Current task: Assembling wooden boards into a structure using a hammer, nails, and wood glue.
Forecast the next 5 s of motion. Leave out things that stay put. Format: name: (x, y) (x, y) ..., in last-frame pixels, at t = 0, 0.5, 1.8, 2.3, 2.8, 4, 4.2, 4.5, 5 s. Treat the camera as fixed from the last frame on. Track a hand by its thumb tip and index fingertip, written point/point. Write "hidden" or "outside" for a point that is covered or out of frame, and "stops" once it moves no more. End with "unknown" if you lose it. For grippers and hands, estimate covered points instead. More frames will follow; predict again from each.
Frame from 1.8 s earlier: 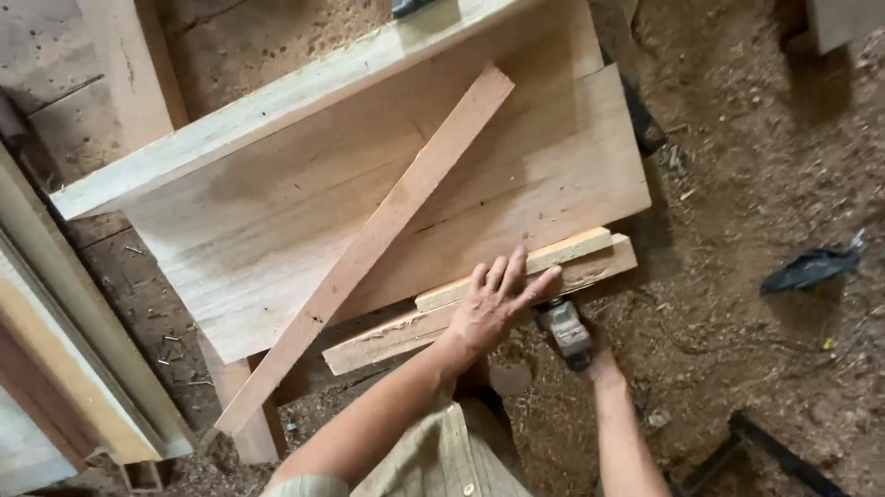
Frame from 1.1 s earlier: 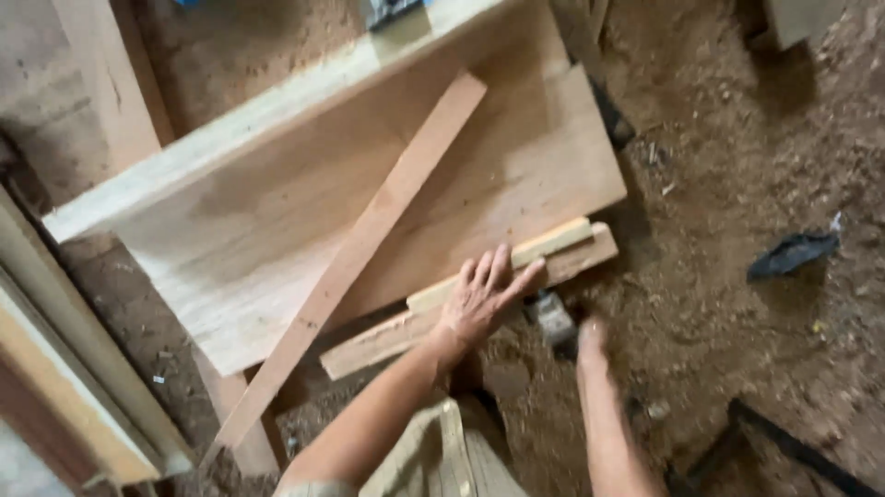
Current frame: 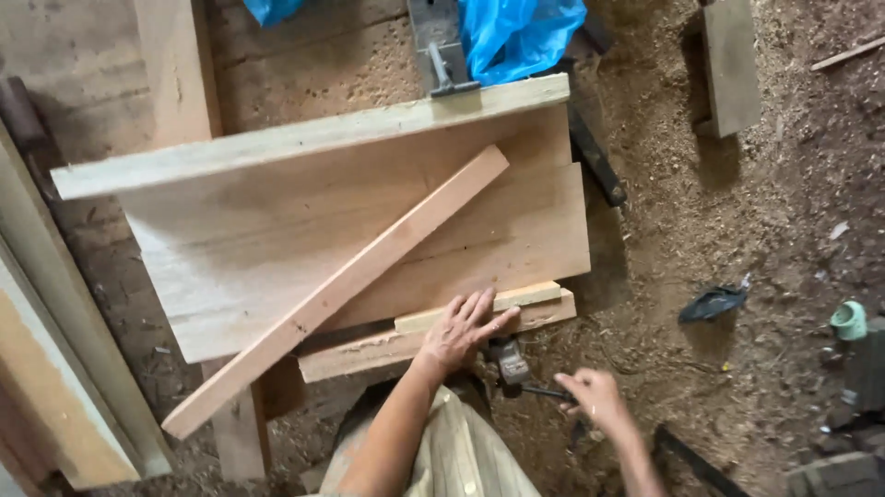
long reddish wooden batten: (339, 290) (339, 290) (339, 290) (339, 290) (339, 290) (324, 268) (319, 284) (180, 301) (169, 269)
metal clamp screw handle: (546, 392) (527, 395) (540, 380) (532, 389) hidden (479, 395) stops
left hand: (479, 351)/(514, 305) (474, 336)/(507, 305) (555, 308)/(589, 260) (555, 309)/(587, 261) (567, 308)/(597, 265) (328, 285)/(287, 250) (298, 324)/(277, 295) (176, 406)/(151, 393) (224, 279)/(204, 293)
right hand: (562, 381)/(570, 396) (543, 397)/(537, 404) (532, 393)/(552, 392) (534, 394)/(545, 416) (532, 405)/(527, 416) (490, 374)/(482, 387) (533, 404)/(539, 394) (595, 414)/(598, 413) (644, 240)/(655, 229)

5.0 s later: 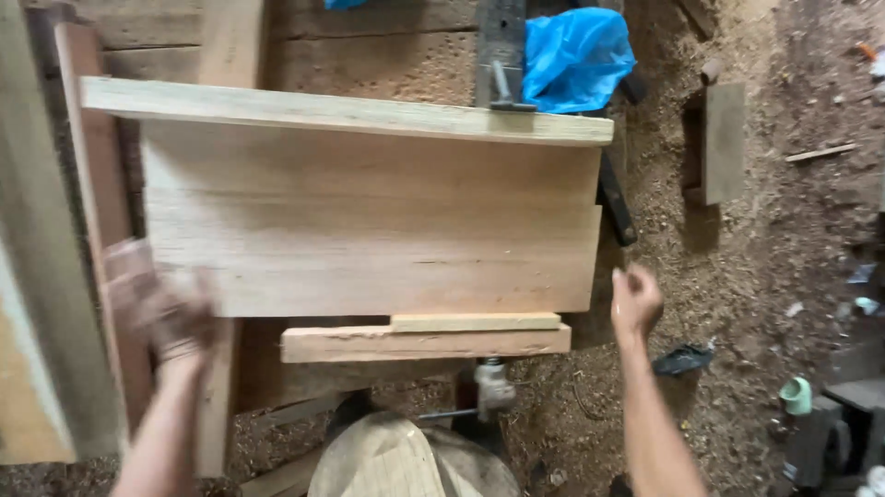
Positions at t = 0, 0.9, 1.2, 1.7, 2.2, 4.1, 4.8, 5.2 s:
claw hammer: (614, 197) (673, 203) (584, 188) (571, 178) (612, 238) (589, 409) (618, 390) (651, 254)
thin gray wooden strip: hidden (618, 179) (618, 179) (618, 179) (618, 179) (525, 215) (519, 201) (526, 200)
left hand: (197, 265)/(172, 277) (478, 196)/(461, 180) (480, 197)/(464, 180) (472, 202)/(456, 184) (477, 194)/(458, 167) (544, 185)/(524, 158) (534, 187)/(524, 159) (544, 191)/(535, 162)
right hand: (619, 277)/(629, 268) (655, 247)/(659, 249) (585, 237)/(603, 222) (575, 224)/(590, 209) (609, 279)/(615, 265) (567, 424)/(563, 435) (596, 407)/(594, 418) (624, 294)/(635, 266)

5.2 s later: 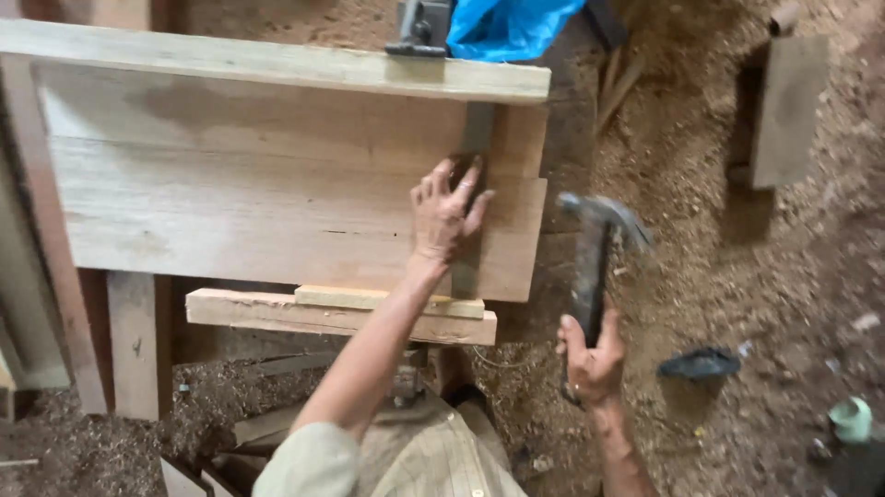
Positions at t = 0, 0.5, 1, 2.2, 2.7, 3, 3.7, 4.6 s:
claw hammer: (590, 283) (533, 326) (587, 335) (546, 370) (563, 353) (569, 333) (585, 317) (537, 187)
thin gray wooden strip: (473, 200) (484, 190) (479, 182) (472, 178) stops
bunch of small nails: hidden hidden hidden hidden (409, 136) (393, 108) stops
left hand: (490, 193)/(479, 159) (487, 200)/(481, 158) (511, 204)/(475, 150) outside (392, 122)/(392, 120) (376, 106)/(377, 99) (377, 116)/(376, 109) (431, 145)/(422, 134)
right hand: (566, 322)/(588, 291) (524, 352)/(522, 340) (570, 355)/(574, 336) (537, 386)/(535, 383) (556, 379)/(555, 369) (560, 365)/(574, 339) (570, 354)/(600, 311) (529, 237)/(538, 194)

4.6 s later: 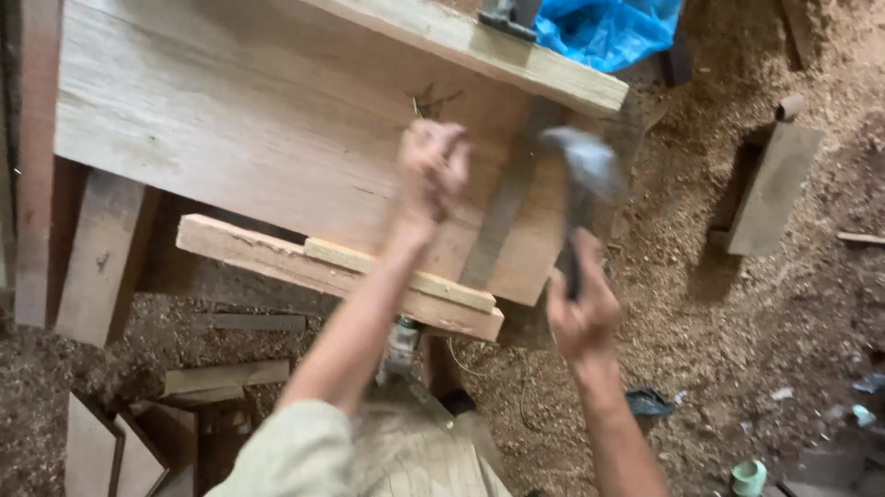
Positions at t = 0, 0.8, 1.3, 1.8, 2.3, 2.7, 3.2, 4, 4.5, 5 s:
claw hammer: (577, 221) (567, 212) (574, 182) (593, 189) (548, 180) (571, 234) (535, 345) (588, 363) (559, 359) (557, 351)
left hand: (468, 148)/(463, 134) (495, 116)/(500, 94) (540, 123)/(537, 116) (429, 114)/(427, 103) (416, 134)/(413, 124) (448, 205)/(457, 201) (474, 270)/(490, 233) (412, 165)/(417, 127) (481, 283)/(484, 275) (474, 219)/(493, 198)
right hand: (555, 270)/(576, 229) (555, 265)/(590, 224) (565, 239)/(588, 192) (575, 241)/(605, 225) (548, 241)/(563, 190) (548, 280)/(588, 233) (524, 380)/(542, 344) (544, 386)/(558, 378) (546, 395)/(557, 377) (538, 388)/(539, 379)

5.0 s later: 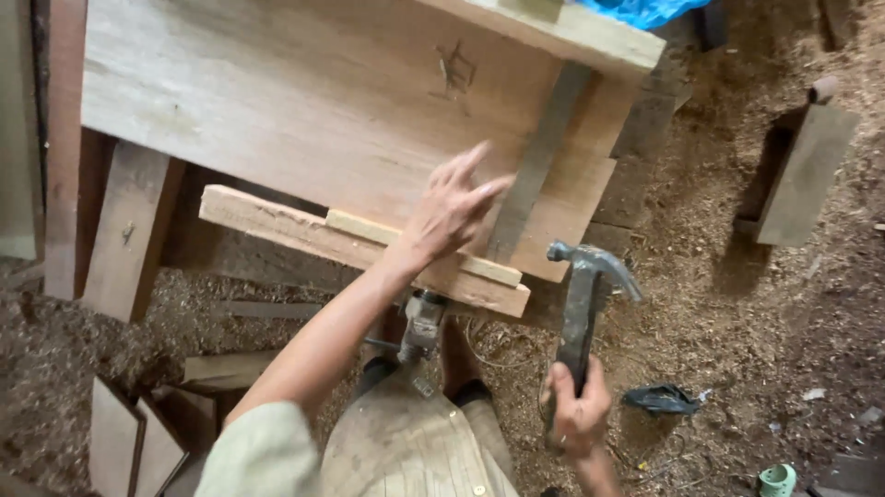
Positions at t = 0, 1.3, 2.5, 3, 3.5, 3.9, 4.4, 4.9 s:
claw hammer: (577, 331) (506, 311) (546, 309) (563, 284) (585, 291) (538, 268) (560, 284) (567, 281)
left hand: (494, 197)/(514, 175) (523, 197)/(544, 162) (527, 197)/(547, 146) (528, 195)/(545, 139) (464, 73)/(454, 78) (474, 98)/(472, 76) (510, 130)/(514, 106) (495, 133)/(501, 124)
right hand: (558, 368)/(558, 359) (484, 349)/(514, 325) (512, 348)/(556, 322) (529, 325)/(568, 299) (544, 323)/(582, 312) (524, 311)/(548, 273) (535, 324)/(572, 295) (545, 321)/(585, 289)

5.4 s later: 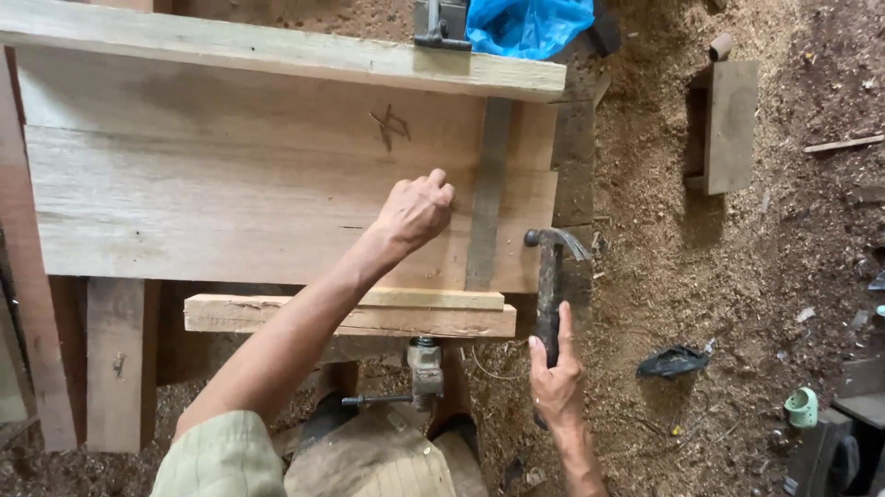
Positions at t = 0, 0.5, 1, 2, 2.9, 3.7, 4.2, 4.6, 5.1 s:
claw hammer: (548, 306) (555, 307) (584, 267) (571, 224) (596, 318) (555, 175) (577, 175) (631, 160) (604, 188)
left hand: (443, 197)/(437, 202) (383, 249)/(384, 233) (488, 192)/(455, 157) (390, 127)/(380, 127) (385, 200)/(382, 189) (503, 140)/(472, 90) (398, 168)/(384, 150) (469, 145)/(471, 136) (502, 144)/(491, 102)
right hand: (538, 343)/(567, 308) (545, 345)/(574, 299) (596, 312)/(603, 265) (548, 261)/(555, 236) (579, 354)/(590, 339) (562, 237)/(564, 173) (566, 236)/(598, 196) (606, 222)/(651, 167) (597, 238)/(621, 181)

